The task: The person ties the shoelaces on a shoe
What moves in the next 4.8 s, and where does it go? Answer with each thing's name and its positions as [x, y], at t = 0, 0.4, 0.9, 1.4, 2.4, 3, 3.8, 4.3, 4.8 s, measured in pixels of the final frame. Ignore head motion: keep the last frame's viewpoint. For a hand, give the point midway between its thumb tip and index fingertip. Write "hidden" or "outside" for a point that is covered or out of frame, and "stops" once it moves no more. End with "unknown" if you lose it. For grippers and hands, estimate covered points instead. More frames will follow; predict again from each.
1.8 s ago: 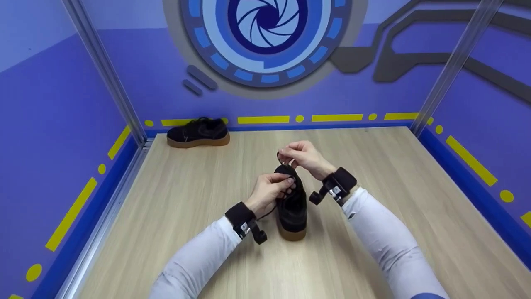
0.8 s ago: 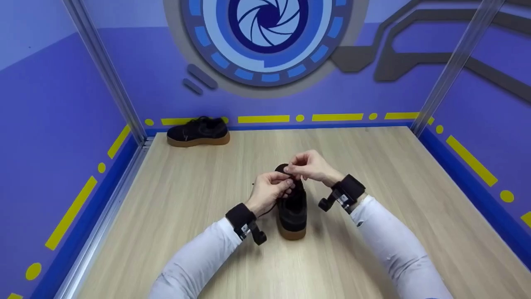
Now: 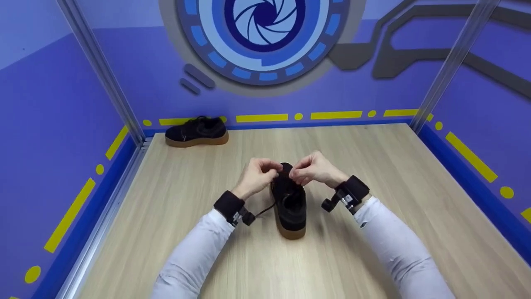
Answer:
left hand: [283, 174] [280, 181] [277, 182] [273, 189] [296, 188] [304, 200] [297, 184] stops
right hand: [293, 178] [293, 177] [293, 179] [293, 180] [293, 179] [294, 179] [294, 178] [297, 176] [297, 192]

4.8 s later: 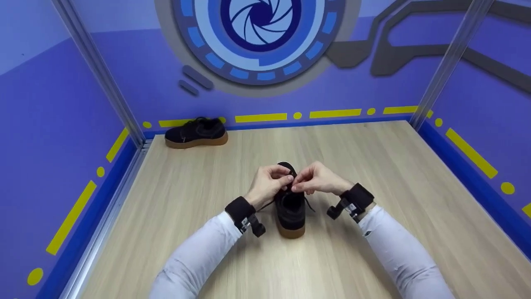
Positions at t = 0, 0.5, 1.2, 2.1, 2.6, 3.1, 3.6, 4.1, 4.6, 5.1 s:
left hand: [295, 179] [294, 179] [296, 182] [291, 185] [293, 184] [294, 185] [292, 186] [295, 186] [290, 187] [281, 194]
right hand: [296, 191] [302, 187] [295, 183] [296, 182] [294, 183] [296, 181] [296, 182] [295, 182] [299, 179] [303, 185]

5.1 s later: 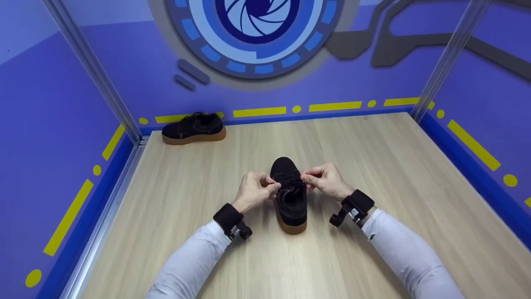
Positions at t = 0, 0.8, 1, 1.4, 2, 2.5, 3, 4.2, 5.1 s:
black sneaker with gum sole: [290, 195] [289, 195] [290, 195] [289, 194] [283, 190] [272, 184] [260, 180] [254, 179] [254, 179]
left hand: [281, 190] [281, 185] [281, 180] [282, 185] [276, 183] [267, 176] [257, 174] [243, 166] [223, 132]
right hand: [303, 180] [303, 180] [304, 174] [299, 182] [294, 177] [283, 171] [270, 166] [265, 168] [279, 176]

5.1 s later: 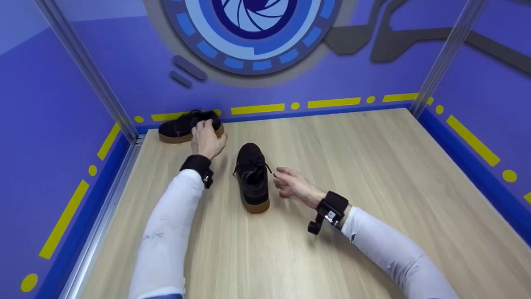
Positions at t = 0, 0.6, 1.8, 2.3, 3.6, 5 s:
black sneaker with gum sole: [188, 128] [189, 126] [192, 129] [193, 137] [247, 127] [300, 167]
left hand: [222, 130] [220, 125] [217, 137] [211, 146] [256, 142] [311, 197]
right hand: [279, 174] [293, 178] [289, 180] [286, 179] [289, 170] [314, 175]

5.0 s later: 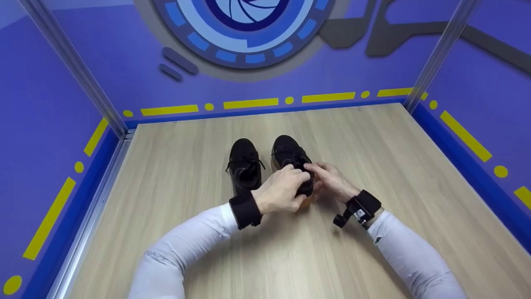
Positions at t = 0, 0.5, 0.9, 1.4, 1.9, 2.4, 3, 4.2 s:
right hand: [307, 171] [308, 178] [307, 179] [307, 181] [306, 181] [306, 180] [310, 183] unknown

